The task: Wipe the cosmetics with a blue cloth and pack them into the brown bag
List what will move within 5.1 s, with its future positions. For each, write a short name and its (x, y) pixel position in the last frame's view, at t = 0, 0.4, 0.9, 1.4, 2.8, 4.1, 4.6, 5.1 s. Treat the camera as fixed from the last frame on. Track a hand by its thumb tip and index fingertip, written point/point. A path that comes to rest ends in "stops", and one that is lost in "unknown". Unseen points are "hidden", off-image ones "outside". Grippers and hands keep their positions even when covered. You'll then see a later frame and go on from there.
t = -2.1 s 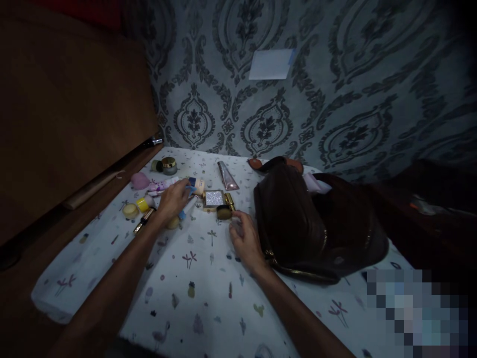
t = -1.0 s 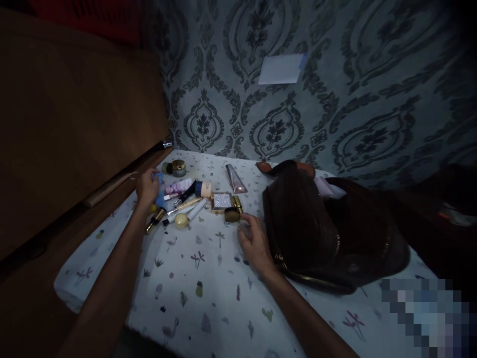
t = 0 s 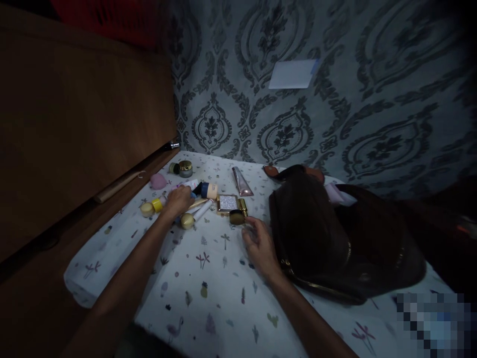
blue cloth: (175, 209) (177, 217) (204, 215) (237, 213) (206, 232) (217, 214) (216, 217) (221, 231)
shiny rose-silver cosmetic tube: (241, 182) (241, 182) (241, 182) (241, 182) (249, 174) (247, 225) (252, 222) (267, 230)
left hand: (192, 198)/(190, 193) (192, 194)/(190, 193) (187, 191)/(189, 190) (239, 226)/(252, 217) (234, 227)/(241, 221) (234, 202)/(228, 199) (233, 199)/(226, 195) (245, 221)/(242, 215)
right hand: (245, 230)/(244, 219) (245, 231)/(245, 219) (245, 231)/(244, 219) (245, 231)/(243, 220) (246, 182)/(251, 181) (260, 232)/(248, 229) (261, 233)/(273, 217) (272, 228)/(271, 224)

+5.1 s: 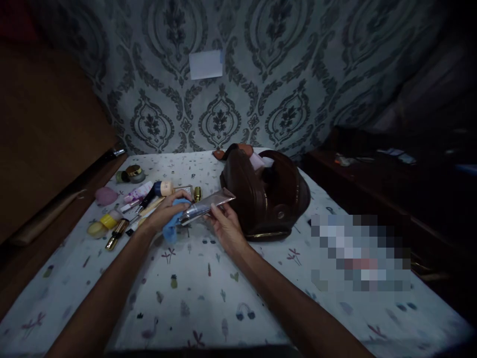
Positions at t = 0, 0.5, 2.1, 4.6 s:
blue cloth: (174, 222) (198, 209) (190, 204) (218, 231)
shiny rose-silver cosmetic tube: (206, 206) (203, 213) (205, 230) (216, 212)
left hand: (193, 205)/(191, 201) (207, 206)/(206, 201) (191, 192)/(191, 191) (231, 250)/(230, 236)
right hand: (213, 203)/(216, 200) (209, 204)/(211, 204) (201, 213)/(196, 209) (218, 201)/(205, 206)

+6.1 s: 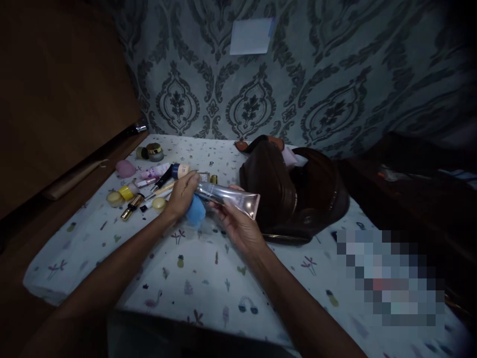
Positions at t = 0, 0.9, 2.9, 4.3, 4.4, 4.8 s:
blue cloth: (195, 211) (201, 206) (202, 224) (212, 198) (213, 200) (205, 219)
shiny rose-silver cosmetic tube: (230, 198) (220, 199) (233, 197) (220, 195) (221, 195) (230, 194)
left hand: (199, 173)/(198, 186) (206, 183)/(208, 184) (225, 205)/(219, 201) (214, 200)/(217, 198) (216, 201)/(219, 199) (223, 199)/(221, 192)
right hand: (223, 199)/(231, 183) (229, 191)/(224, 201) unknown

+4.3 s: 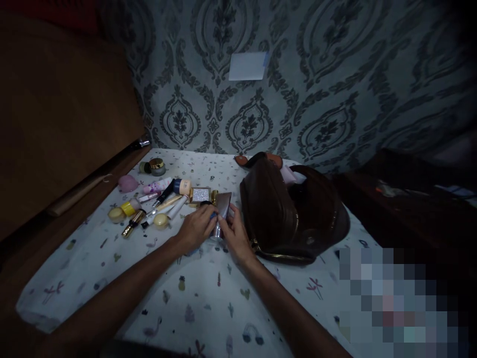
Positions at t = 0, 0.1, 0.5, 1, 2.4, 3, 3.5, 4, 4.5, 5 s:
blue cloth: (213, 216) (214, 218) (206, 238) (263, 230) (274, 217) (244, 234) (183, 228) (188, 231) (193, 235) (191, 230)
shiny rose-silver cosmetic tube: (221, 212) (222, 213) (231, 213) (353, 202) hidden hidden hidden hidden hidden hidden
left hand: (215, 217)/(218, 216) (217, 219)/(220, 217) (225, 218)/(222, 210) (282, 226)/(293, 222) (285, 228)/(296, 219) (240, 221)/(247, 208) (188, 206)/(188, 201) (187, 213)/(187, 203) (196, 222)/(197, 213) (197, 223)/(193, 208)
right hand: (219, 215)/(226, 202) (222, 215)/(227, 203) (225, 223)/(230, 207) (354, 210)/(341, 187) unknown

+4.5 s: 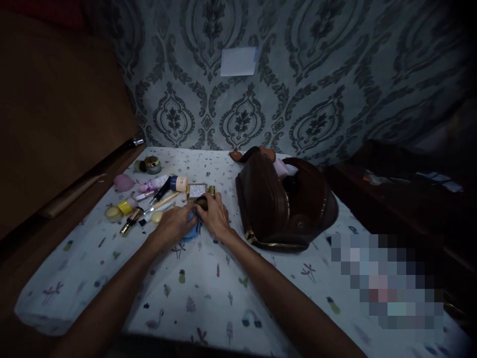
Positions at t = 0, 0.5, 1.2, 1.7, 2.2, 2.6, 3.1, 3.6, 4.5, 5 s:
blue cloth: (192, 230) (189, 225) (187, 227) (190, 229) (196, 210) (187, 212) (188, 208) (188, 208) (188, 211) (202, 219)
slim white cosmetic tube: hidden hidden (200, 240) (198, 237) (197, 234) (196, 231) (204, 221) (203, 221) (197, 227) (209, 215)
left hand: (194, 217)/(194, 209) (195, 218)/(190, 204) (190, 208)/(190, 209) (203, 209)/(204, 208) (196, 212)/(196, 203) (190, 216)/(191, 213) (187, 215)/(195, 206) (199, 205)/(191, 210) (195, 194)/(190, 207) (213, 214)/(207, 222)
right hand: (197, 205)/(201, 195) (206, 215)/(201, 200) (190, 244)/(194, 230) (191, 244)/(189, 223) (197, 235)/(200, 213) (197, 238)/(196, 234) (212, 224)/(211, 229) (209, 223)/(209, 229) (198, 236)/(198, 233) (204, 227)/(211, 232)

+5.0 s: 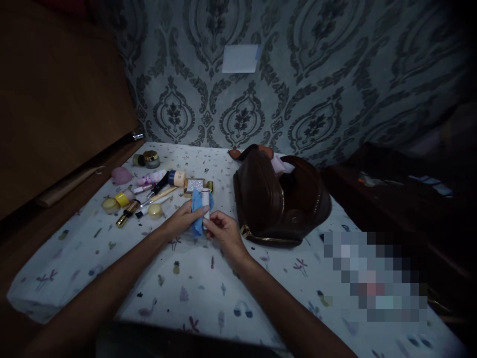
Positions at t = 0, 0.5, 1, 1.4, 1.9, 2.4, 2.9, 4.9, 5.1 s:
blue cloth: (198, 211) (202, 207) (189, 209) (186, 205) (184, 203) (183, 202) (200, 211) (199, 216) (198, 218)
slim white cosmetic tube: (206, 207) (215, 207) (212, 206) (208, 208) (203, 208) (204, 210) (206, 204) (208, 207) (210, 206)
left hand: (210, 205)/(203, 215) (211, 216)/(210, 212) (202, 201)/(192, 211) (198, 196)/(191, 207) (196, 193)/(186, 205) (191, 186)/(189, 198) (210, 206)/(205, 216) (198, 193)/(201, 205) (202, 193)/(201, 208)
right hand: (200, 218)/(207, 224) (212, 210)/(214, 201) (223, 202)/(223, 203) (219, 203)/(224, 218) (211, 210)/(218, 220) (207, 216)/(214, 223) (203, 217)/(208, 228) (211, 214)/(210, 209) (212, 213)/(211, 209)

